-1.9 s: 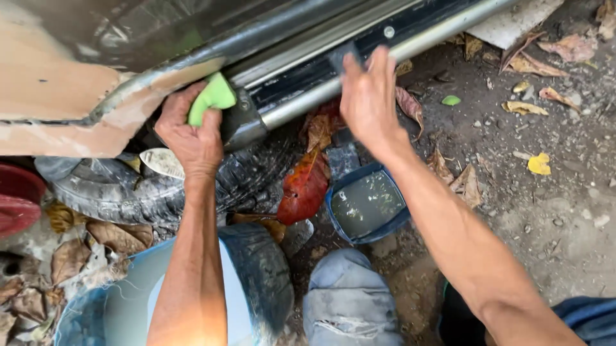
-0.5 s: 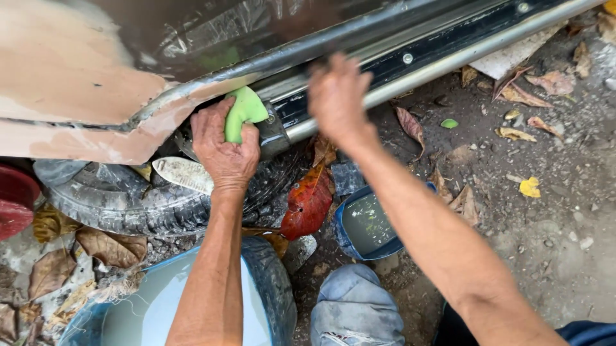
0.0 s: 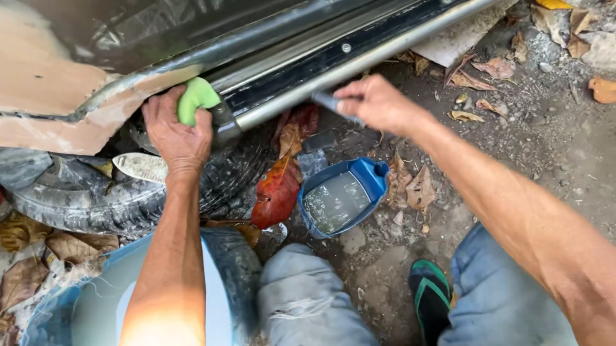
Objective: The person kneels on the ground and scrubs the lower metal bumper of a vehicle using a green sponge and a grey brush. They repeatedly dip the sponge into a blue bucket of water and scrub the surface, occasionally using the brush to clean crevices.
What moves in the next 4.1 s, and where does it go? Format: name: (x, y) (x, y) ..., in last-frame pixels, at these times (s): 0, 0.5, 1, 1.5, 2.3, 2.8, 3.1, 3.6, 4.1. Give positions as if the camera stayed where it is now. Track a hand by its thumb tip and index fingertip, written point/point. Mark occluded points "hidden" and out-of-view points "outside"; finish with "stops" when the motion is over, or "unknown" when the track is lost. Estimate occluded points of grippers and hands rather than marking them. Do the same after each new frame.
green sponge: (196, 98) (229, 100) (230, 105) (212, 100) (221, 104) (228, 99) (139, 158) (149, 191) (155, 180)
grey folded sanding pad: (335, 106) (304, 68) (279, 82) (303, 54) (252, 89) (269, 90) (278, 91) (175, 117) hidden
left hand: (203, 112)/(187, 92) (232, 108)/(217, 84) (227, 115)/(217, 94) (212, 112)/(200, 95) (222, 114)/(210, 95) (233, 113)/(223, 91) (155, 173)/(132, 153) (151, 200)/(127, 196) (164, 189)/(141, 188)
right hand: (339, 111)/(335, 99) (320, 71)/(310, 55) (291, 81)/(279, 75) (312, 57)/(308, 58) (263, 112)/(263, 82) (265, 136)/(258, 102) (296, 104)/(278, 87) (171, 133)/(163, 117) (171, 132)/(148, 113)

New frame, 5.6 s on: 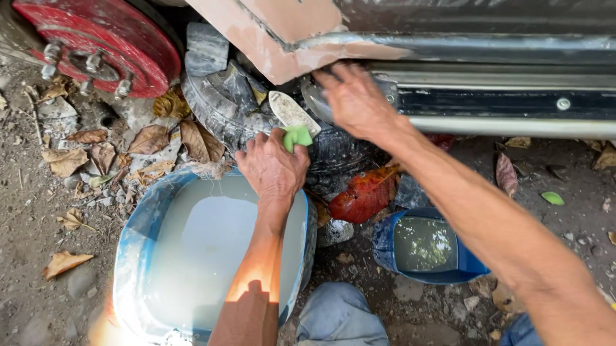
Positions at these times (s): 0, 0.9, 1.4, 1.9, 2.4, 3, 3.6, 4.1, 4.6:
green sponge: (296, 137) (296, 141) (298, 139) (295, 140) (289, 141) (433, 209) (479, 150) (519, 99) (349, 95)
grey folded sanding pad: (322, 77) (349, 81) (336, 113) (339, 135) (357, 130) (424, 177) (495, 226) (522, 221) (505, 229)
left hand: (297, 150)/(285, 139) (296, 152)/(282, 139) (297, 150)/(284, 139) (294, 151)/(281, 141) (292, 150)/(278, 136) (426, 221)/(422, 196) (410, 252)/(402, 246) (506, 125)/(535, 92) (358, 107)/(359, 81)
right hand: (328, 97)/(320, 80) (349, 129)/(346, 96) (368, 144)/(340, 127) (374, 158)/(358, 146) (399, 154)/(374, 144) (408, 260)/(413, 256) (498, 238)/(490, 241) (523, 234)/(516, 242) (511, 240)/(496, 241)

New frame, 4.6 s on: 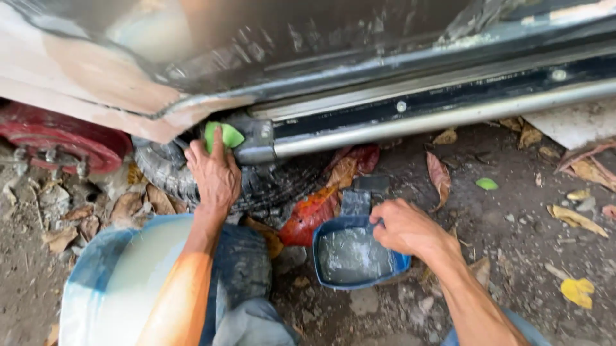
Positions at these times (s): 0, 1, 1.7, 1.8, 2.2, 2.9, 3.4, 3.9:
green sponge: (224, 136) (429, 99) (303, 125) (293, 122) (288, 115) stops
grey folded sanding pad: (378, 223) (491, 77) (388, 81) (408, 79) (357, 117) (332, 125) (307, 149) (298, 160)
left hand: (230, 144)/(227, 123) (401, 117)/(428, 85) (284, 119)/(307, 107) (285, 135)/(290, 108) (289, 131)/(297, 111) (298, 130)/(303, 124) (301, 143)/(295, 136) (299, 142)/(298, 153)
right hand: (380, 233)/(376, 236) (485, 99)/(501, 66) (401, 93)/(394, 80) (407, 93)/(404, 78) (365, 134)/(359, 120) (343, 127)/(342, 116) (325, 145)/(331, 144) (322, 165)/(330, 159)

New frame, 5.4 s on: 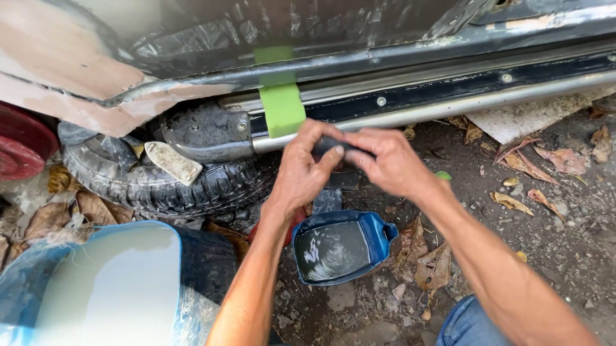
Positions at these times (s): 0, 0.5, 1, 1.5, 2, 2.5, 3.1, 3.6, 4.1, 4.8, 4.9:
green sponge: (283, 110) (235, 108) (232, 116) (236, 111) stops
grey folded sanding pad: (337, 150) (344, 89) (314, 97) (293, 108) (278, 112) (262, 116) (298, 117) (309, 106) (313, 105) (286, 131) (325, 124)
left hand: (340, 148)/(334, 138) (236, 128)/(224, 101) (242, 114)/(219, 105) (233, 114)/(220, 107) (230, 113)/(218, 107) (221, 113)/(218, 103) (226, 112)/(218, 107) (222, 110)/(218, 105) (224, 110)/(217, 105) stops
right hand: (349, 148)/(339, 137) (355, 90)/(348, 84) (328, 99)/(324, 96) (312, 112)/(306, 110) (305, 113)/(294, 110) (288, 111)/(279, 106) (316, 110)/(308, 108) (329, 108)/(307, 105) (330, 106)/(311, 104) (317, 133)/(293, 127) (347, 130)/(325, 122)

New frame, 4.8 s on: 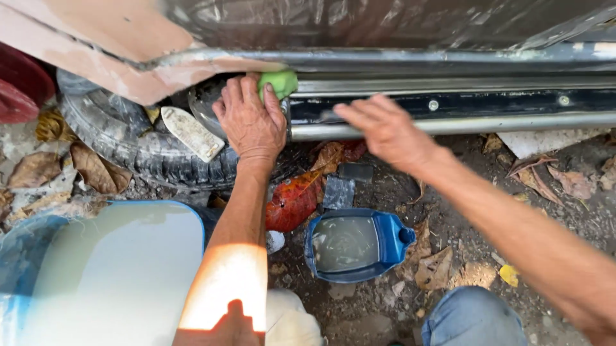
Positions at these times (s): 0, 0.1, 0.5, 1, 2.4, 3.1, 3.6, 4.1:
green sponge: (279, 84) (278, 83) (275, 83) (277, 83) (278, 84) (278, 82) (268, 111) hidden
grey folded sanding pad: (331, 116) (377, 114) (357, 118) (368, 119) (384, 112) (315, 99) (356, 99) (413, 79)
left hand: (271, 86)/(260, 81) (270, 85)/(259, 80) (267, 85)/(257, 76) (267, 86)/(257, 77) (272, 84)/(260, 72) (288, 89)/(264, 80) (274, 125)/(249, 105) (140, 264)/(144, 256)
right hand: (367, 123)/(342, 113) (402, 124)/(380, 112) (390, 124)/(366, 111) (393, 124)/(371, 108) (412, 121)/(390, 103) (358, 100)/(334, 85) (376, 94)/(368, 94) (437, 84)/(419, 65)

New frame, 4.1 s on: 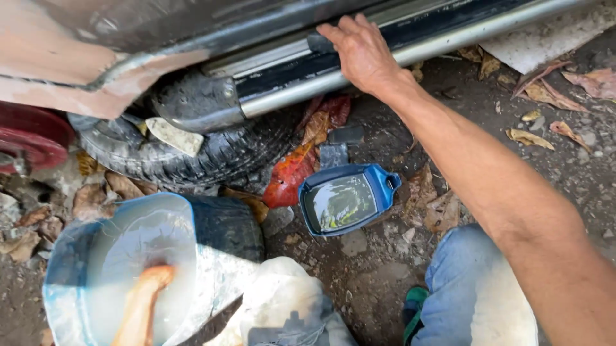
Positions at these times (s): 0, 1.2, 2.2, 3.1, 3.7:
green sponge: hidden (332, 172) (151, 227) (303, 177) hidden
grey folded sanding pad: (321, 43) (320, 47) (294, 68) (329, 54) (381, 41)
left hand: (165, 252)/(167, 245) (326, 180)/(322, 171) (162, 235)/(165, 209) (289, 184)/(297, 172) (167, 256)/(159, 248)
right hand: (342, 42)/(322, 30) (338, 48)/(321, 33) (305, 68)/(286, 73) (339, 50)/(317, 47) (398, 44)/(379, 35)

